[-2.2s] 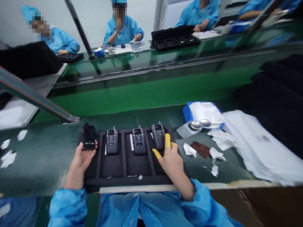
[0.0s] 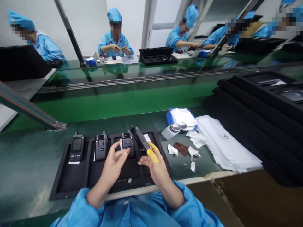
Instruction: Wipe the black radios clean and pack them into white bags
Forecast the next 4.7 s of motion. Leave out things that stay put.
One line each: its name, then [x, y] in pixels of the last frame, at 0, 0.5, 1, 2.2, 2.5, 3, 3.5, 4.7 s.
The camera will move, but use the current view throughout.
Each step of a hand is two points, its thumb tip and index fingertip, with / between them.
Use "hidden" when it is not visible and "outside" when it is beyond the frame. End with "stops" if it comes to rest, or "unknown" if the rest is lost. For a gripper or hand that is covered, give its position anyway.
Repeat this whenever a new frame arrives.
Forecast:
black radio: [101, 147] [101, 147] [101, 145] [105, 137] [103, 139] [102, 140] stops
black radio: [128, 144] [128, 144] [128, 144] [127, 144] [131, 143] [120, 139] stops
black radio: [142, 141] [146, 137] stops
left hand: [127, 150]/[120, 142] [109, 157]/[102, 151] [106, 156]/[103, 154] [100, 142]/[102, 142] [95, 148]/[101, 145] [100, 153]/[97, 149] [102, 157]/[97, 150] [130, 165]/[128, 162]
right hand: [148, 147]/[147, 144] [153, 139]/[149, 144] [155, 139]/[153, 139] [125, 158]/[133, 141] [130, 154]/[136, 141] [124, 147]/[126, 137] [129, 153]/[127, 144] [178, 155]/[173, 150]

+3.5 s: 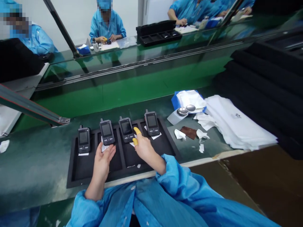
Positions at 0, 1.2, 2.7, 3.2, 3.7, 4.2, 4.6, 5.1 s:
small white wiping cloth: [180, 134] [181, 134] [155, 125] [149, 120] [143, 128] [130, 141] [128, 138] [132, 131]
left hand: [109, 148]/[104, 142] [138, 153]/[136, 151] [158, 153]/[157, 148] [158, 152]/[157, 148] [144, 156]/[145, 153] [136, 156]/[135, 149] stops
right hand: [136, 141]/[132, 134] [187, 140]/[180, 135] [158, 126]/[155, 128] [153, 120]/[150, 123] [149, 126]/[139, 128] [131, 139]/[127, 139] [128, 137]/[127, 138] [137, 131]/[131, 133]

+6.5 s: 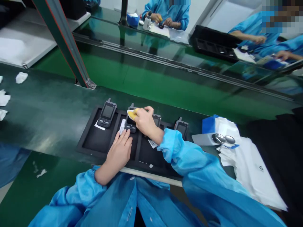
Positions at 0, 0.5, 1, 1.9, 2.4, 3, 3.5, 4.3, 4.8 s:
small white wiping cloth: [131, 114] [135, 118] [132, 110] [114, 107] [109, 106] [111, 107] [109, 107] [128, 142] [138, 114]
left hand: [129, 144]/[132, 138] [130, 144]/[132, 139] [128, 143]/[132, 138] [101, 135]/[105, 130] [104, 136]/[107, 132] [106, 137]/[108, 132] [106, 136]/[107, 132] [93, 135]/[96, 134] [125, 143]/[130, 142]
right hand: [133, 118]/[130, 120] [137, 120]/[134, 122] [136, 112]/[133, 114] [119, 108]/[115, 110] [110, 110]/[109, 112] [114, 108]/[113, 111] [110, 110]/[110, 113] [133, 143]/[128, 147] [146, 116]/[138, 116]

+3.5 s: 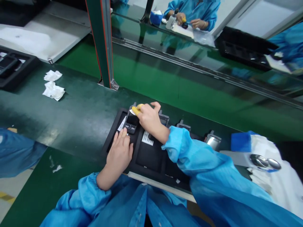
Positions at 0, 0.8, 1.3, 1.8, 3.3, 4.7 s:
small white wiping cloth: [134, 111] [153, 151] [161, 121] [163, 149] [162, 120] [134, 110]
left hand: [130, 143]/[131, 138] [119, 142]/[122, 141] [151, 154]/[156, 153] [150, 152]/[155, 150] [154, 154]/[157, 148] [126, 144]/[131, 139]
right hand: [136, 115]/[133, 117] [161, 155]/[155, 158] [174, 125]/[163, 123] [182, 157]/[170, 154] [175, 126]/[164, 124] [139, 114]/[133, 115]

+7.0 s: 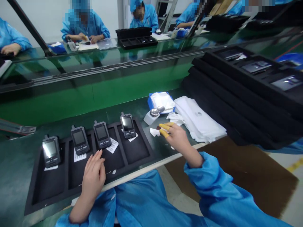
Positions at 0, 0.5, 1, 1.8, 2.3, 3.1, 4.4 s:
black radio: [127, 125] [127, 125] [127, 125] [127, 125] [127, 127] [105, 125] [49, 142]
white bag: [198, 116] [191, 111] [194, 111] [84, 149] [90, 157] [88, 155] [96, 150]
right hand: [164, 128]/[160, 124] [192, 104]/[195, 102] [191, 102]/[188, 101] [106, 122]/[107, 113] [117, 115]/[121, 117] [111, 88]/[121, 96] [66, 95]/[80, 104]

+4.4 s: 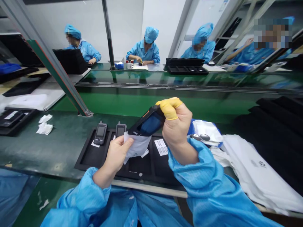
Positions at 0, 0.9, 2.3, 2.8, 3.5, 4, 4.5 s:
black radio: [139, 135] [139, 135] [139, 135] [139, 135] [139, 135] [141, 137] [148, 117]
black radio: [147, 124] hidden [177, 152] hidden hidden hidden hidden
white bag: [136, 146] [176, 139] [165, 150] stops
white bag: [260, 169] [260, 169] [276, 161] [159, 141] [118, 154] [108, 148] [121, 148]
left hand: [135, 138]/[135, 139] [182, 126]/[184, 128] [151, 139]/[150, 142] [153, 137]/[152, 137] [125, 143]/[123, 144] [121, 143]/[118, 146] [130, 143]/[126, 143]
right hand: [162, 101]/[161, 108] [197, 169]/[179, 127] [275, 153]/[281, 155] [150, 155]/[148, 153] [138, 128]/[138, 130] [136, 124]/[137, 125] [168, 92]/[163, 92]

